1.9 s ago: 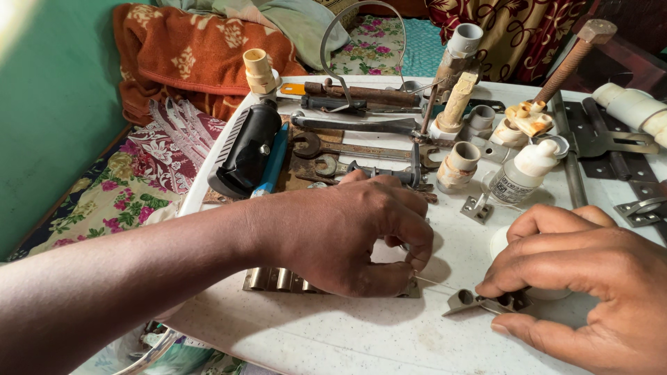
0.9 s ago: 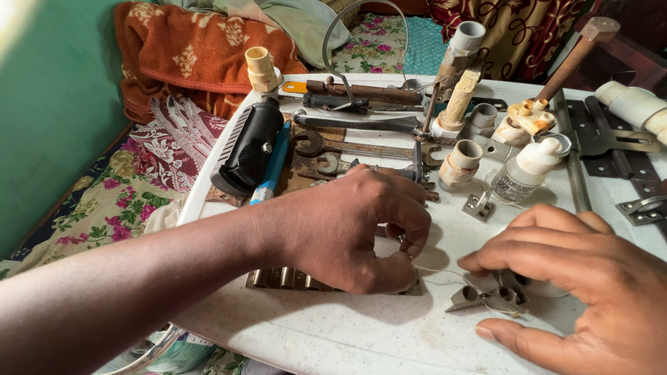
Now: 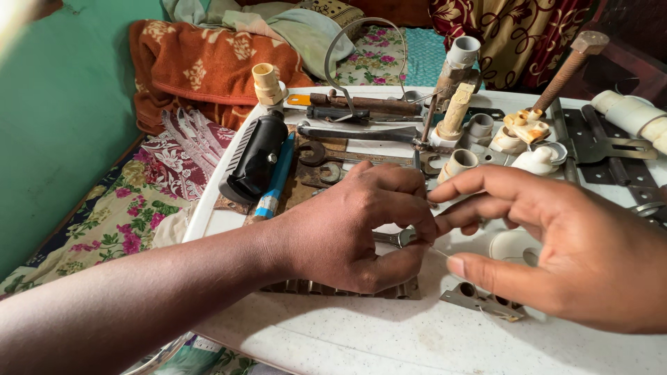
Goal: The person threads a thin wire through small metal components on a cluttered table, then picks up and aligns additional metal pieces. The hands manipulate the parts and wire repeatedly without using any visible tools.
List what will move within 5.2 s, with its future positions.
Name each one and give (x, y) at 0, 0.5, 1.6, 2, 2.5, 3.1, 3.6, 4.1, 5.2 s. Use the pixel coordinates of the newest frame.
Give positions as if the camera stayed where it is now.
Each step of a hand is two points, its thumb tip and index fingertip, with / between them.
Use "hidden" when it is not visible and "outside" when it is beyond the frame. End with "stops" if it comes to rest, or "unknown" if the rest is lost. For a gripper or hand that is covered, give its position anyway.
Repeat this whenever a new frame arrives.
thin white wire: (444, 255) (440, 253) (456, 271) (456, 266) (452, 278) (452, 279) (454, 278) stops
small metal barrel bracket: (406, 290) (406, 290) (406, 290) (406, 290) (417, 285) (431, 291) (427, 282) (437, 287) (446, 273)
left hand: (411, 256)/(425, 241) (416, 257)/(426, 241) (400, 319)/(403, 265) (405, 315)/(411, 267) (406, 304)/(400, 275) (421, 288)/(400, 287) (414, 298)/(420, 276) (423, 300)/(421, 282) (434, 290)/(418, 276)
right hand: (460, 272)/(439, 205) (460, 257)/(447, 238) (461, 267)/(451, 261) (471, 267)/(447, 257) (463, 274)/(451, 251) (464, 274)/(456, 252) (468, 278)/(471, 254) (470, 276)/(467, 253) (469, 273)/(465, 251)

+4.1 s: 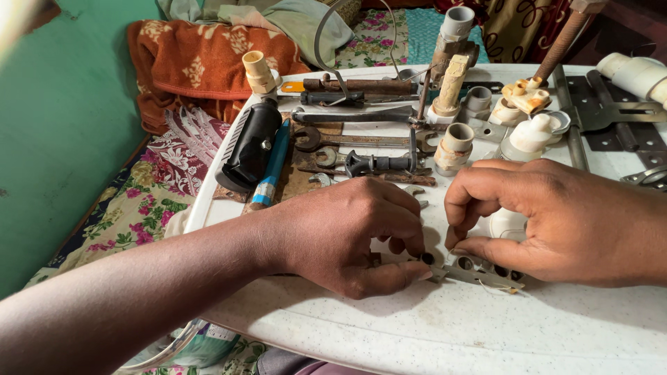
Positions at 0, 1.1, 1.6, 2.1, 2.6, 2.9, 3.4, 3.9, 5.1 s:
small metal barrel bracket: (428, 265) (437, 250) (438, 251) (439, 251) (431, 259) (431, 259) (431, 259) (430, 261) (435, 257)
left hand: (415, 279)/(414, 261) (426, 268)/(410, 255) (426, 269)/(408, 255) (428, 271)/(411, 254) (418, 277)/(412, 263) (414, 276)/(413, 262) (417, 277)/(412, 262) stops
right hand: (469, 255)/(464, 231) (467, 251)/(462, 229) (467, 251)/(461, 231) (468, 250)/(460, 222) (468, 252)/(460, 227) stops

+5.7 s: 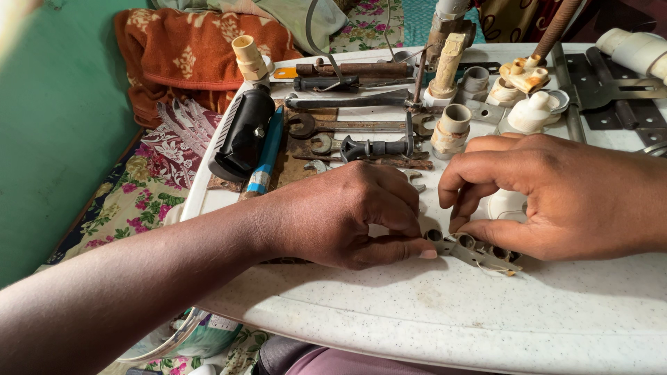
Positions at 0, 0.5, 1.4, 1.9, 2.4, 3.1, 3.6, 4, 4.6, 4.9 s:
thin white wire: (454, 236) (452, 239) (450, 241) (455, 241) (477, 262) (518, 209) (471, 250) (465, 253) hidden hidden
small metal barrel bracket: (435, 242) (434, 241) (434, 241) hidden hidden hidden (464, 246) (461, 248) (463, 242) (467, 244)
small metal barrel bracket: (466, 247) (466, 247) (466, 247) (466, 247) (466, 247) (464, 247) (488, 251) (490, 252) (485, 247) (487, 247)
left hand: (428, 257)/(396, 250) (428, 257)/(397, 250) (430, 270)/(423, 230) (424, 271)/(447, 262) (425, 265)/(453, 253) (425, 265)/(450, 254) (419, 273)/(419, 263) (409, 277)/(418, 266) (414, 277)/(429, 263) (417, 281)/(438, 265)
right hand: (471, 238)/(453, 213) (469, 241)/(446, 216) (475, 237)/(447, 208) (474, 238)/(445, 199) (476, 237)/(441, 188) (478, 270)/(463, 223) (468, 277)/(481, 236) (467, 282)/(472, 240) (458, 270)/(463, 248) (463, 275)/(459, 254)

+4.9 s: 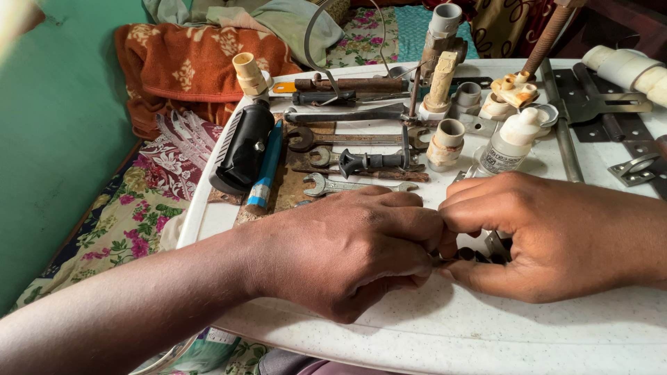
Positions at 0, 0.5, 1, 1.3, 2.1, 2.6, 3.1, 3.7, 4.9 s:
thin white wire: hidden hidden hidden hidden (530, 187) (532, 188) (532, 209) (542, 218) (540, 229)
small metal barrel bracket: (463, 255) (459, 258) (462, 270) (458, 279) (451, 264) (451, 269) (455, 265) (457, 265) (430, 273)
small metal barrel bracket: (483, 257) (486, 261) (487, 271) (485, 282) (484, 267) (480, 266) stops
left hand: (414, 292)/(435, 276) (406, 290)/(422, 280) (410, 290)/(426, 281) (406, 291)/(418, 280) (409, 290)/(408, 277) (412, 296)/(410, 279) (412, 296)/(407, 283) (412, 293)/(409, 287) (366, 268)/(388, 228)
right hand: (459, 285)/(455, 264) (460, 287)/(449, 238) (453, 295)/(445, 276) (455, 298)/(441, 285) (459, 284)/(455, 255) (466, 290)/(455, 261) (465, 321)/(472, 287) (455, 311)/(458, 287) (440, 295)/(443, 287)

